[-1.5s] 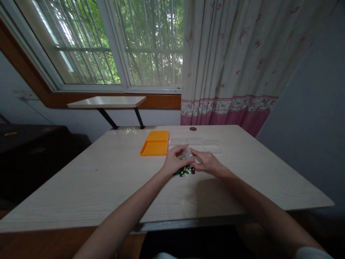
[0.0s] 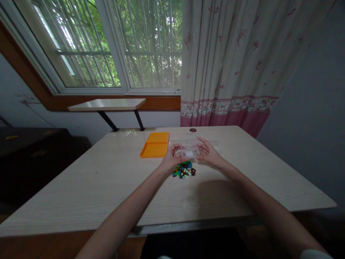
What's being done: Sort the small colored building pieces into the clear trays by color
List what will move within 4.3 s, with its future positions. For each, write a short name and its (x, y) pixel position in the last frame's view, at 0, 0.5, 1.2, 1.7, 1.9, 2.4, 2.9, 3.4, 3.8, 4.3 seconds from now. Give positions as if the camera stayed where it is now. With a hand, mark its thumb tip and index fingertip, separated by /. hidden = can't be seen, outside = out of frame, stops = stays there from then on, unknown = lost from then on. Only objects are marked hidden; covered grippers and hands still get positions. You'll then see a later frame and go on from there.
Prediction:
small clear hinged box with label: (189, 150) (232, 130) (227, 146) (226, 147) stops
left hand: (188, 160)/(182, 149) (169, 156)/(169, 150) (169, 156)/(171, 156) (170, 156)/(170, 157) (169, 156)/(169, 157) (168, 156)/(168, 157) (169, 154)/(170, 154) (177, 165)/(181, 163) stops
right hand: (196, 159)/(197, 137) (237, 139)/(245, 122) (233, 151)/(232, 140) (232, 151)/(232, 139) (231, 151)/(232, 139) (229, 151)/(230, 139) (225, 140)/(224, 133) (190, 169)/(185, 159) (191, 167)/(185, 162) (192, 164)/(187, 161)

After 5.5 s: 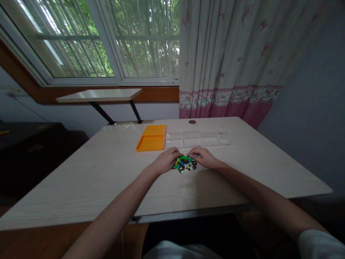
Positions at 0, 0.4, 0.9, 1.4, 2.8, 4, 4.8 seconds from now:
small green building piece: hidden hidden (191, 151) (190, 150) (191, 149) hidden (207, 144)
small blue building piece: hidden hidden hidden hidden hidden (198, 157) (191, 155)
left hand: (177, 159)/(184, 156) (179, 156)/(186, 154) (191, 154)/(190, 151) (189, 152)/(190, 149) (189, 151)/(189, 149) (179, 153)/(180, 154) (188, 158)/(188, 154)
right hand: (190, 156)/(188, 157) (192, 153)/(189, 153) (192, 150)/(190, 150) (192, 152)/(190, 148) (194, 151)/(192, 148) (203, 146)/(200, 145) (193, 155)/(193, 156)

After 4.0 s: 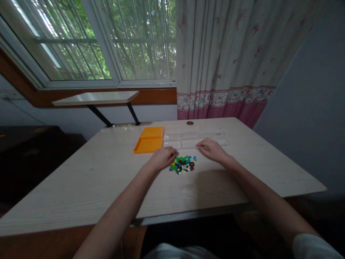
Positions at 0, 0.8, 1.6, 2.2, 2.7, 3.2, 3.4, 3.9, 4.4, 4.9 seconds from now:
small blue building piece: (195, 158) (187, 156) (187, 152) (193, 144) stops
left hand: (176, 155)/(177, 156) (184, 159)/(185, 155) (184, 156)/(184, 152) (183, 156)/(183, 156) (183, 156)/(183, 156) (182, 156)/(182, 156) (182, 156)/(182, 156) (185, 157)/(185, 156) (187, 154)/(187, 153) (187, 153)/(187, 153)
right hand: (199, 147)/(196, 147) (189, 156)/(189, 158) (190, 153)/(188, 151) (196, 146)/(194, 143) (197, 143)/(197, 141) (193, 156)/(187, 157) (192, 155)/(190, 156) (189, 155)/(187, 154) stops

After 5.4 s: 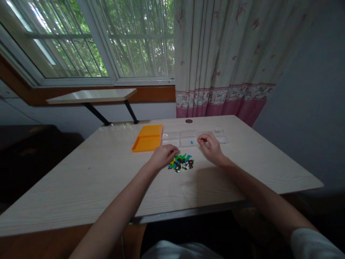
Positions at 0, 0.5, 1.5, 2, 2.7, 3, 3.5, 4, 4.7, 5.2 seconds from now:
tiny pale building piece: (198, 139) (221, 132) hidden hidden hidden hidden hidden hidden hidden hidden
dark brown building piece: hidden hidden hidden hidden (186, 156) (186, 155) (184, 147) (179, 142) (179, 141) (170, 144)
left hand: (177, 151)/(178, 152) (177, 152)/(177, 153) (178, 155)/(179, 155) (179, 156)/(180, 157) (183, 157)/(184, 159) (183, 158)/(185, 157) (181, 151)/(182, 148) (176, 144)/(177, 141) (176, 144)/(176, 141) (170, 142)/(169, 141)
right hand: (200, 141)/(198, 141) (221, 134)/(220, 134) (193, 159)/(190, 158) (191, 164)/(190, 163) (190, 156)/(189, 157) (189, 155)/(188, 154) (189, 153)/(187, 149) (190, 154)/(187, 155) (191, 159)/(190, 159) (191, 158)/(190, 159)

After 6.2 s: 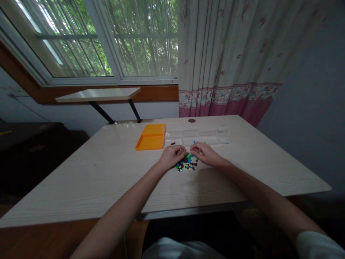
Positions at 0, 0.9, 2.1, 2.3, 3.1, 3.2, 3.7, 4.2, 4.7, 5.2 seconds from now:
small cream building piece: (188, 151) (182, 144) (156, 142) stops
small dark building piece: hidden hidden (189, 153) (189, 152) (178, 140) (178, 139) (175, 143) (171, 146) stops
left hand: (186, 153)/(185, 153) (181, 146)/(181, 145) (187, 154)/(187, 152) (187, 155)/(187, 153) (177, 144)/(177, 141) (177, 143)/(177, 141) (170, 140)/(168, 138) (188, 157)/(187, 154) stops
right hand: (192, 153)/(191, 152) (194, 164)/(194, 163) (190, 153)/(191, 153) (190, 153)/(191, 152) (202, 158)/(199, 159) (202, 159)/(198, 159) (199, 159)/(198, 160) (190, 155)/(190, 157) (190, 154)/(189, 156) (190, 153)/(190, 152)

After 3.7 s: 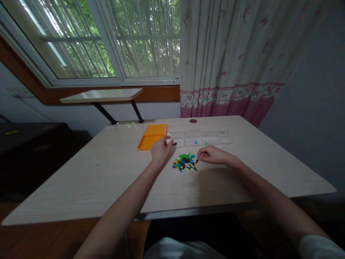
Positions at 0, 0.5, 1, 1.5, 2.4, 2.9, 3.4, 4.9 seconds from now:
small green building piece: hidden (191, 154) (190, 154) (190, 152) (203, 140) (205, 137) (210, 140) (209, 142)
left hand: (172, 141)/(170, 139) (189, 157)/(189, 155) (189, 157)/(189, 155) (189, 155)/(188, 153) (186, 167)/(187, 163) (186, 166)/(187, 165) (188, 158)/(188, 160) (188, 152)/(188, 152)
right hand: (201, 159)/(199, 160) (191, 155)/(191, 157) (191, 154)/(191, 156) (192, 154)/(191, 152) (205, 141)/(203, 141) (207, 139)/(206, 138) (214, 137)/(213, 137) (193, 154)/(191, 152)

